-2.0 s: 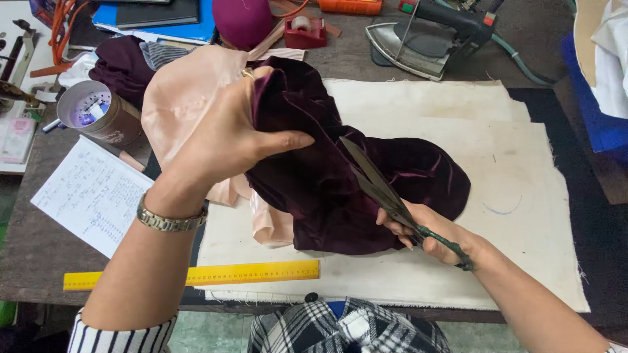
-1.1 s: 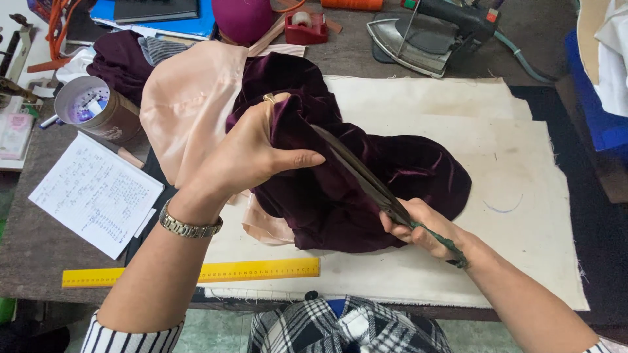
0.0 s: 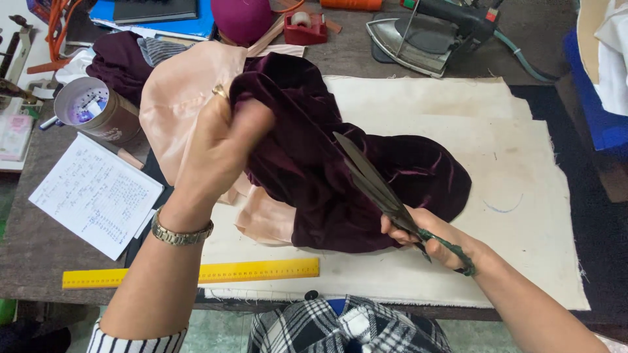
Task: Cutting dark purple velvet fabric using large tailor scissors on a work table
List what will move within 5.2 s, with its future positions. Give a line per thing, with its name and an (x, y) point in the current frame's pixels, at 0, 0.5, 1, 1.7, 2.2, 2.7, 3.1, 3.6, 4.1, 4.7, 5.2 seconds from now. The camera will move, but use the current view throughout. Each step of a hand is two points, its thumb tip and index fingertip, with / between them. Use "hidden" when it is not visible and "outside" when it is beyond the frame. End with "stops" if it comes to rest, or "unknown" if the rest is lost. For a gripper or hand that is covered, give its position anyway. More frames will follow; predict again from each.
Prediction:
left hand: (270, 109)/(268, 117) (315, 143)/(296, 99) (324, 150)/(308, 113) (333, 174)/(321, 139) (308, 169)/(299, 137) (312, 154)/(300, 139) (247, 130)/(267, 125) (311, 147)/(287, 107) (312, 144)/(291, 118) (311, 143)/(295, 126) (310, 139)/(304, 136)
right hand: (437, 251)/(382, 234) (435, 234)/(377, 234) (437, 225)/(368, 221) (430, 229)/(379, 228) (450, 224)/(390, 222) (446, 233)/(388, 228) (449, 235)/(391, 229) (446, 249)/(397, 252) (442, 241)/(387, 245) stops

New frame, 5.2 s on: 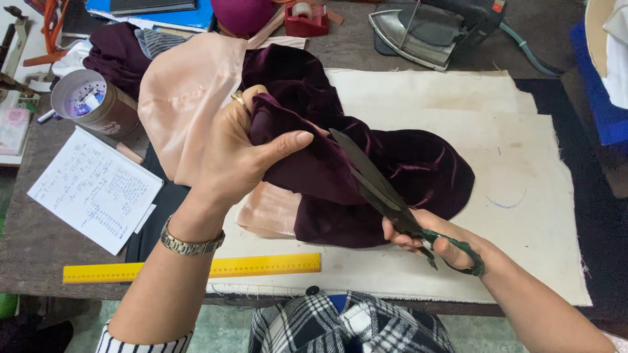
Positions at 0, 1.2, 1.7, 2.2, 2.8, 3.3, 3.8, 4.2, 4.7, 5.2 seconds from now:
large tailor scissors with green handles: (402, 214) (392, 210) (395, 211) (392, 209) (415, 197) (429, 192) (442, 189) (477, 196) (417, 214) (414, 221)
dark purple velvet garment with pink lining: (328, 162) (329, 162) (329, 164) (332, 160) (333, 161) (339, 160) (347, 147) (269, 123) (335, 173) (329, 173)
left hand: (314, 135)/(307, 131) (319, 151)/(296, 137) (321, 154)/(301, 139) (335, 168)/(323, 149) (303, 162)/(294, 141) (322, 186)/(304, 174) (276, 144)/(275, 130) outside (333, 153)/(343, 122) (318, 135)/(313, 138)
right hand: (444, 238)/(389, 243) (442, 239)/(375, 239) (437, 235)/(406, 243) (432, 233)/(395, 241) (447, 220)/(404, 228) (468, 209)/(413, 218) (498, 219)/(421, 216) (550, 244)/(454, 244) (443, 229)/(411, 243) (446, 246)/(409, 248)

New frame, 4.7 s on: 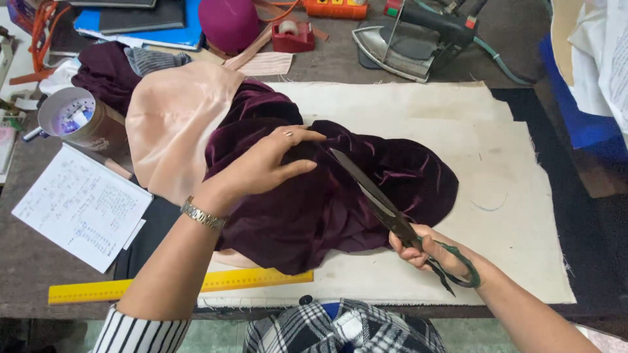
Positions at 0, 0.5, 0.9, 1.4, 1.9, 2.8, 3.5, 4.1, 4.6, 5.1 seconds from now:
large tailor scissors with green handles: (400, 224) (398, 230) (391, 228) (389, 225) (389, 224) (397, 217) (397, 217) (394, 215) (387, 214) (396, 212)
left hand: (316, 167)/(325, 137) (301, 151)/(296, 153) (325, 178)/(297, 165) (323, 178)/(295, 165) (326, 179)/(300, 165) (284, 162)/(288, 144) (316, 156)/(284, 142) (318, 160)/(288, 150) (318, 179)/(310, 158) (288, 176)/(287, 155)
right hand: (424, 237)/(396, 251) (428, 254)/(395, 257) (424, 252)/(378, 250) (430, 253)/(380, 249) (419, 251)/(386, 249) (434, 248)/(386, 244) (433, 251)/(385, 242) (423, 243)/(401, 245) (426, 250)/(379, 237) (432, 244)/(383, 235)

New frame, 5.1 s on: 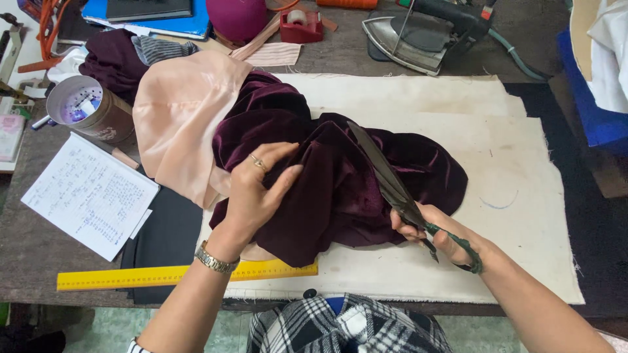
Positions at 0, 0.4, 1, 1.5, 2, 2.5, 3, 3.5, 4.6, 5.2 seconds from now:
large tailor scissors with green handles: (407, 206) (409, 214) (408, 209) (403, 208) (393, 203) (408, 202) (409, 203) (410, 204) (406, 205) (397, 201)
left hand: (299, 167)/(298, 146) (235, 93)/(260, 118) (309, 124)/(282, 101) (308, 129)/(283, 107) (337, 159)/(318, 135) (296, 156)/(289, 124) (296, 157)/(301, 152) (295, 115)/(277, 102) (302, 119)/(263, 101) (316, 131)/(274, 109)
right hand: (444, 239)/(393, 230) (445, 254)/(391, 236) (444, 247)/(384, 227) (431, 244)/(411, 240) (435, 235)/(385, 231) (448, 237)/(392, 224) (449, 237)/(394, 225) (448, 239)/(393, 227) (441, 236)/(405, 236) (441, 229)/(382, 230)

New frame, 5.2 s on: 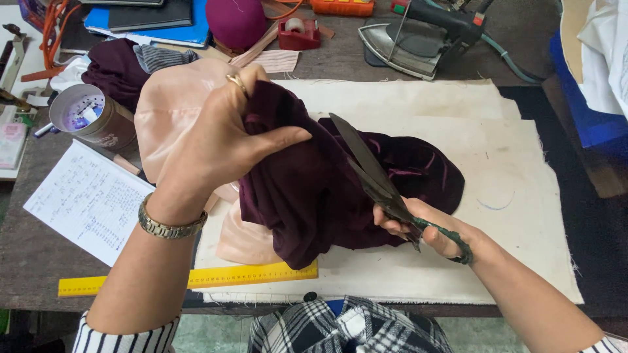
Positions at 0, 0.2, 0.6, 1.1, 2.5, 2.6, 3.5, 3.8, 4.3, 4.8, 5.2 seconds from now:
large tailor scissors with green handles: (392, 200) (392, 202) (388, 198) (387, 199) (408, 200) (411, 200) (399, 206) (391, 199) stops
left hand: (312, 133)/(271, 112) (300, 126)/(263, 105) (326, 143)/(279, 127) (315, 145)/(293, 120) (295, 149)/(296, 139) (286, 155)/(290, 144) (299, 126)/(274, 31) (302, 119)/(271, 27) (305, 126)/(259, 113) (314, 141)/(295, 119) (324, 170)/(307, 135)
right hand: (434, 227)/(379, 230) (433, 230)/(380, 230) (426, 225)/(368, 220) (423, 230)/(364, 215) (437, 225)/(398, 224) (442, 225)/(401, 223) (436, 238)/(382, 231) (428, 232)/(373, 221) (431, 233)/(375, 223) (422, 229)/(399, 234) (426, 231)/(377, 224)

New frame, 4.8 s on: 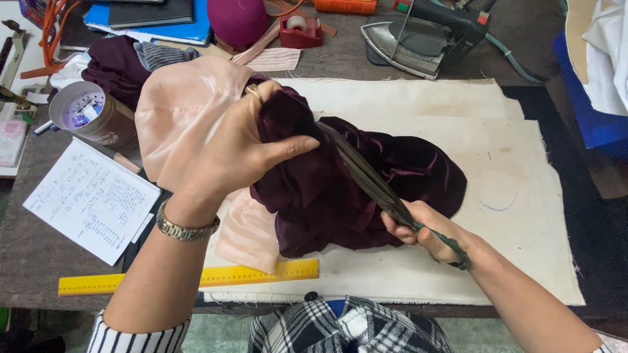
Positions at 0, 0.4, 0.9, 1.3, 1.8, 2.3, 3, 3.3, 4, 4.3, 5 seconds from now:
large tailor scissors with green handles: (394, 204) (393, 201) (411, 199) (409, 215) (400, 214) (399, 210) (389, 209) (388, 207) (410, 202) (412, 202) (406, 220)
left hand: (318, 141)/(299, 119) (327, 170)/(310, 134) (296, 164)/(295, 152) (216, 114)/(277, 122) (297, 137)/(291, 114) (296, 131)/(285, 114) (319, 154)/(304, 138) (328, 160)/(312, 146) (307, 173)/(293, 141) (307, 158)/(295, 137) (310, 159)/(279, 131)
right hand: (426, 231)/(402, 235) (429, 233)/(379, 224) (445, 228)/(392, 219) (454, 250)/(397, 247) (441, 243)/(383, 242) (439, 240)/(384, 237) (433, 234)/(379, 237) (430, 232)/(375, 233) (437, 222)/(403, 230) (438, 222)/(404, 230) (448, 249)/(411, 250)

